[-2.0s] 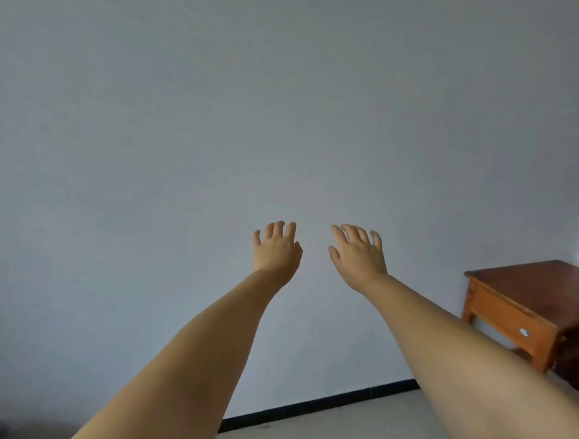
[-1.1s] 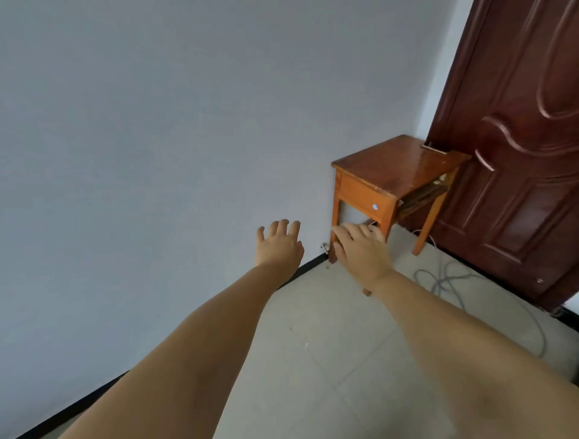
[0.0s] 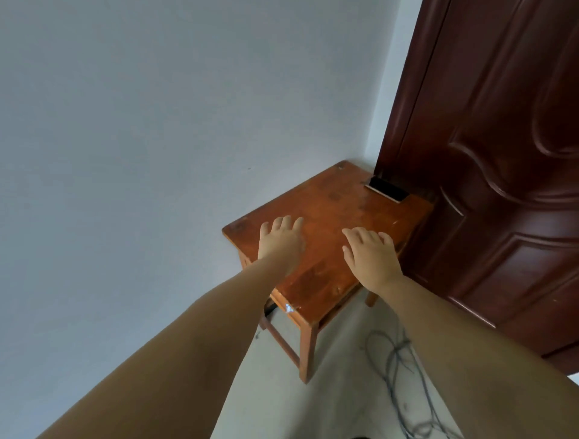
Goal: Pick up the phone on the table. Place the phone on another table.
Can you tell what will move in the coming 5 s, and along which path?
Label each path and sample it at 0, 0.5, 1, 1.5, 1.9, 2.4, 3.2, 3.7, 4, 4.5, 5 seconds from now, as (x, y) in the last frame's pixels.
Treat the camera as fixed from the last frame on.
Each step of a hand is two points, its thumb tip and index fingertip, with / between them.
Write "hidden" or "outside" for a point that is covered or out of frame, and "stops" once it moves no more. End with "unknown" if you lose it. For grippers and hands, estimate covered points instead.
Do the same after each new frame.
black smartphone: (386, 189) (386, 189) (379, 187) (383, 181) (353, 159) (252, 219) outside hidden hidden hidden hidden
left hand: (300, 237)/(300, 217) (347, 183)/(341, 174) (359, 192)/(351, 186) (362, 193)/(351, 186) (330, 175)/(321, 176) (227, 258)/(216, 263) unknown
right hand: (345, 247)/(345, 231) (383, 180)/(379, 174) (378, 200)/(387, 179) (384, 191)/(394, 181) (355, 172)/(362, 156) (264, 236)/(260, 209) outside unknown

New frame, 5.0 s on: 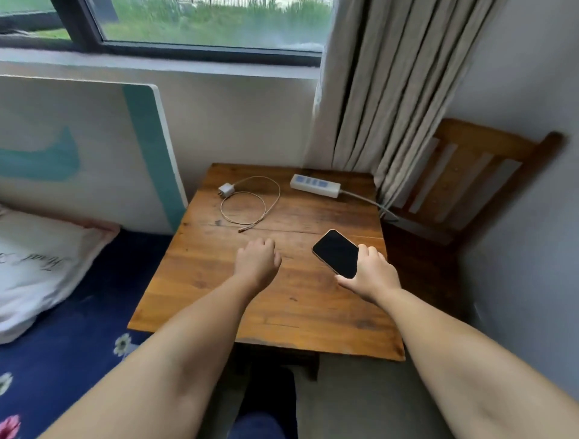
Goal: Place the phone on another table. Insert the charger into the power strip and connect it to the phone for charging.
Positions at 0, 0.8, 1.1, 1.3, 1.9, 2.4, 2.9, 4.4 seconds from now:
black smartphone: (338, 253) (329, 226) (329, 227) (327, 222) (330, 227) (332, 232) stops
white charger with cable: (226, 190) (226, 190) (226, 190) (226, 190) (227, 189) (234, 177) (318, 171) (313, 169)
left hand: (276, 250)/(269, 250) (293, 231)/(293, 219) (292, 231)/(293, 218) (292, 229)/(293, 216) (244, 228)/(240, 229) (235, 200)/(235, 198) (262, 166)/(267, 168) (317, 215)/(320, 217)
right hand: (334, 276)/(358, 256) (324, 238)/(343, 228) (324, 238)/(344, 227) (325, 226)/(342, 219) (236, 193)/(231, 181) (237, 182)/(238, 173) (321, 177)/(324, 169) (330, 213)/(328, 217)

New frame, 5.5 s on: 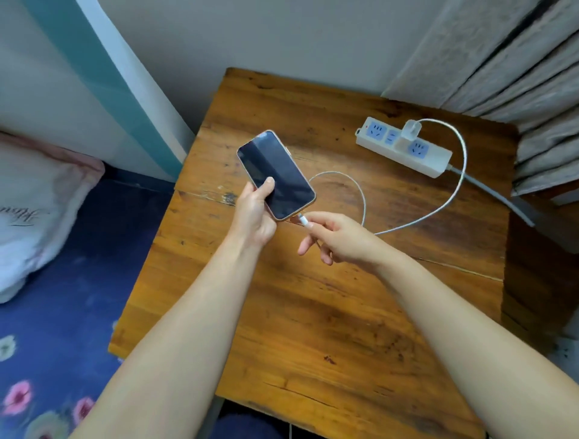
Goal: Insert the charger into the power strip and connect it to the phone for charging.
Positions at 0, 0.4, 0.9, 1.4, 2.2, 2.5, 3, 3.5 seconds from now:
black smartphone: (276, 175) (269, 175) (272, 168) (267, 175) (268, 184) (266, 183) (231, 188) (236, 191)
left hand: (272, 180)/(272, 171) (267, 182)/(267, 172) (273, 176)/(270, 161) (269, 184)/(271, 165) (218, 162)/(264, 160) (217, 162)/(261, 161) (177, 153)/(210, 164) (189, 145)/(219, 166)
right hand: (305, 219)/(292, 222) (295, 220)/(282, 224) (294, 220)/(284, 233) (310, 197)/(293, 196) (298, 203)/(285, 201) (296, 202)/(283, 200) (254, 197)/(246, 195) (260, 201)/(252, 197)

